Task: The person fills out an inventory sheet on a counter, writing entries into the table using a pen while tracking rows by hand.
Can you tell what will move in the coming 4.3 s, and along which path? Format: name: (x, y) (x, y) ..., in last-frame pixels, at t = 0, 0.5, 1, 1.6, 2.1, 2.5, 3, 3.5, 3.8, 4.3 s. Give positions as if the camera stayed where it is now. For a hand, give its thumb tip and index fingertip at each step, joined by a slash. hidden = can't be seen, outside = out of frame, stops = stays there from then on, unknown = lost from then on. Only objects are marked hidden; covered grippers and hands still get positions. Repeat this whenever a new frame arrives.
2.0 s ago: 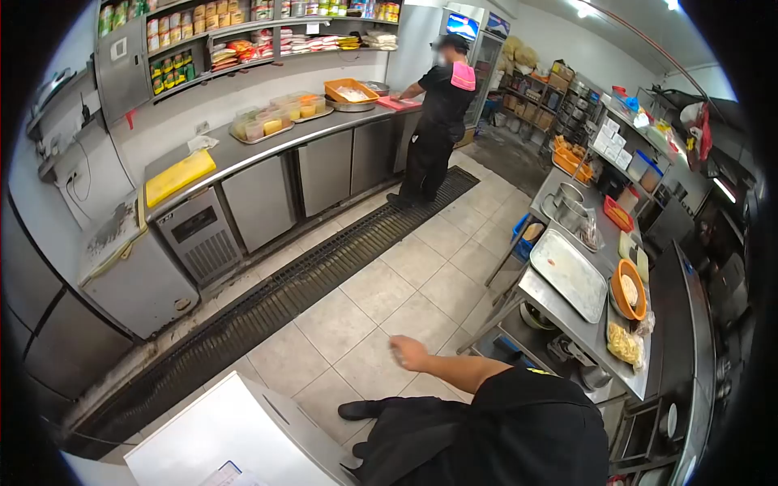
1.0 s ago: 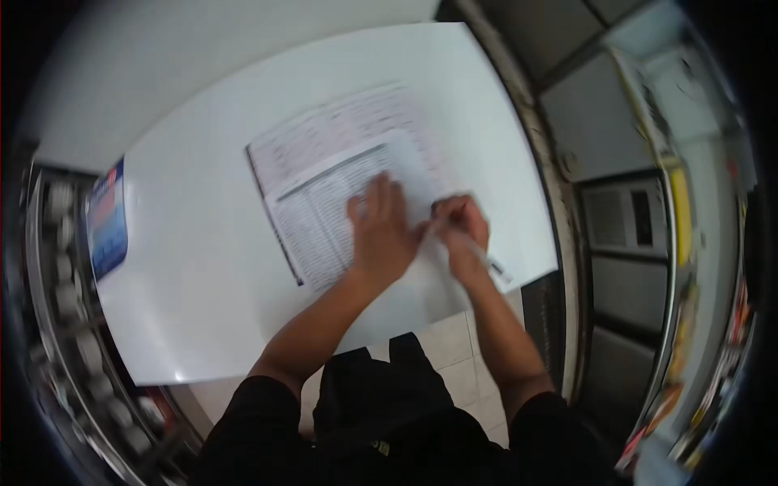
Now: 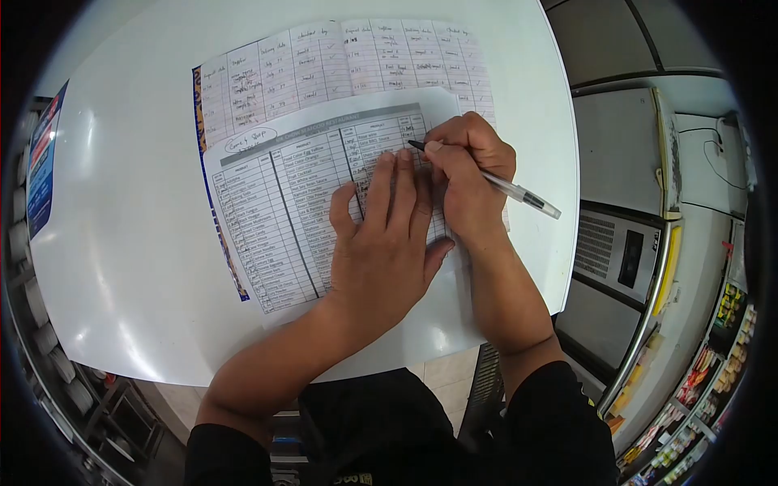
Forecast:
clear ballpoint pen with black tip: (486, 177) (486, 176) (494, 175) (491, 175) (491, 175) (492, 173) (493, 173) (496, 173) (507, 165) (492, 181)
right hand: (436, 145)/(441, 158) (436, 143)/(441, 157) (444, 144)/(454, 158) (440, 145)/(451, 158) (441, 141)/(444, 156) (442, 145)/(449, 158) (444, 146)/(451, 159) (447, 145)/(456, 158) (468, 129)/(467, 137) (443, 145)/(446, 155)

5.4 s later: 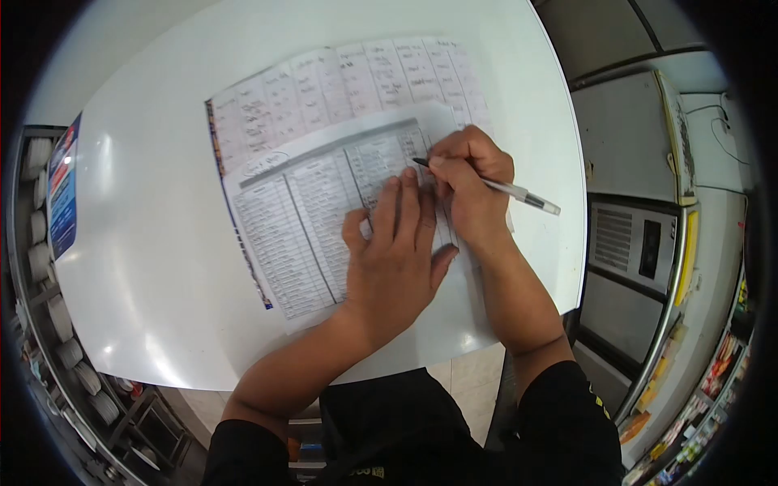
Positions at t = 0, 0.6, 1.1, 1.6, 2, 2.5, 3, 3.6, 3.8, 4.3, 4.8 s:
clear ballpoint pen with black tip: (487, 183) (502, 159) (539, 317) outside hidden hidden hidden (506, 198) (488, 178) (482, 187) (486, 186)
left hand: (450, 251)/(423, 195) (459, 265)/(422, 200) (460, 267)/(421, 200) (470, 272)/(457, 213) (471, 273)/(458, 211) unknown
right hand: (439, 160)/(446, 169) (460, 136)/(477, 147) (554, 307)/(543, 301) outside unknown

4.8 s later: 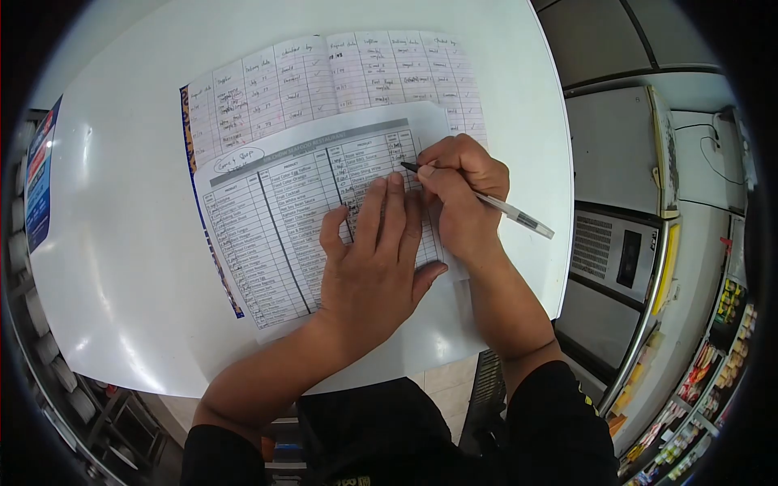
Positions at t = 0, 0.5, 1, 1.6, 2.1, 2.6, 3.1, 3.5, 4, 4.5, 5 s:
right hand: (430, 170)/(435, 182) (431, 172)/(438, 185) (433, 170)/(440, 183) (437, 168)/(447, 183) (456, 148)/(435, 157) (430, 180)/(438, 188) (438, 166)/(454, 176) (444, 166)/(456, 178) (439, 166)/(455, 179) (442, 172)/(459, 182) (441, 173)/(458, 183)

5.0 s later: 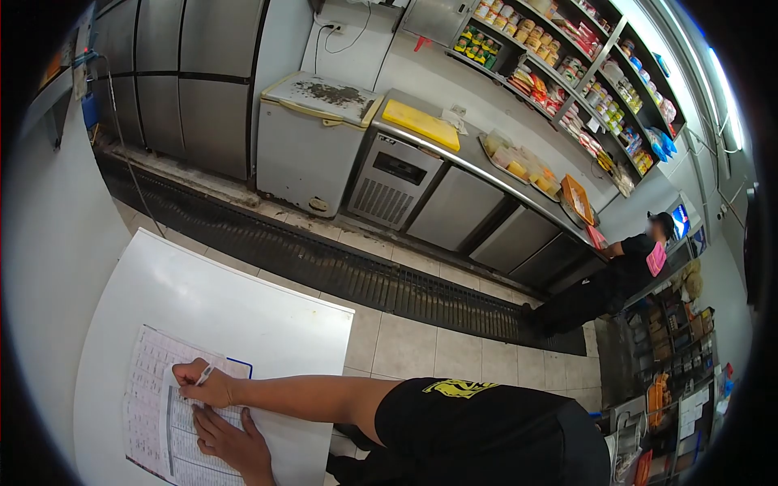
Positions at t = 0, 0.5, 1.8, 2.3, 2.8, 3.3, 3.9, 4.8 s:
clear ballpoint pen with black tip: (201, 380) (201, 382) (209, 384) (207, 380) (207, 379) (205, 377) (205, 377) (218, 372)
right hand: (183, 393)/(193, 385) (181, 390)/(189, 387) (194, 394)/(198, 395) (194, 392)/(198, 393) (193, 391)/(198, 392) (193, 390)/(197, 392) (192, 388)/(197, 389) (200, 394)/(197, 390)

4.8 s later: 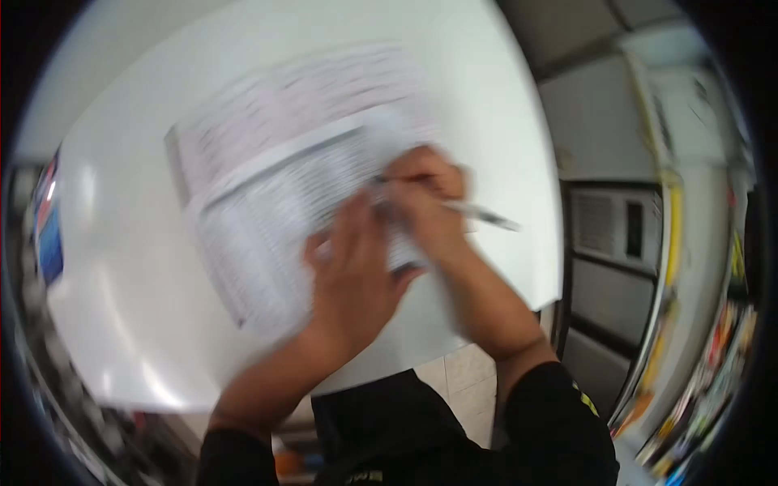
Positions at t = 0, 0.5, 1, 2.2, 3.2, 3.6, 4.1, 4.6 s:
clear ballpoint pen with black tip: (452, 204) (416, 161) (421, 167) (439, 207) (431, 203) (433, 205) (436, 204) (440, 203)
left hand: (411, 267)/(375, 208) (436, 284)/(398, 218) (431, 287)/(396, 222) (407, 266)/(373, 212) (407, 267)/(372, 215) unknown
right hand: (390, 188)/(392, 182) (392, 162)/(405, 169) (393, 164)/(406, 174) (394, 187)/(403, 196) stops

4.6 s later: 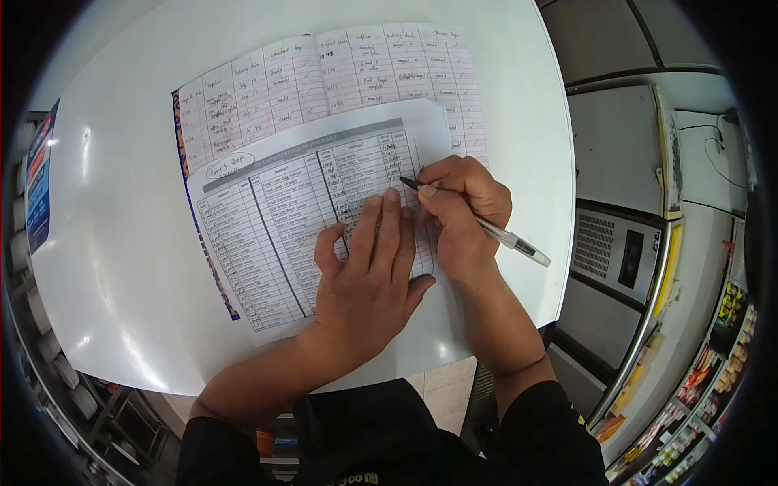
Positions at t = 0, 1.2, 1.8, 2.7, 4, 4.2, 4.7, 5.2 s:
clear ballpoint pen with black tip: (478, 221) (505, 203) (457, 191) (465, 169) (454, 207) (493, 209) (484, 225) (465, 209)
left hand: (425, 278)/(399, 217) (431, 285)/(406, 234) (440, 295)/(416, 241) (433, 287)/(407, 245) (425, 289)/(412, 236) (419, 284)/(412, 233) (417, 278)/(409, 232) (438, 287)/(416, 234)
right hand: (428, 190)/(439, 205) (510, 158)/(459, 168) (421, 175)/(425, 175) (429, 146)/(431, 164) (439, 171)/(431, 173) (478, 156)/(435, 162) (431, 197)/(439, 204) (437, 178)/(442, 189)

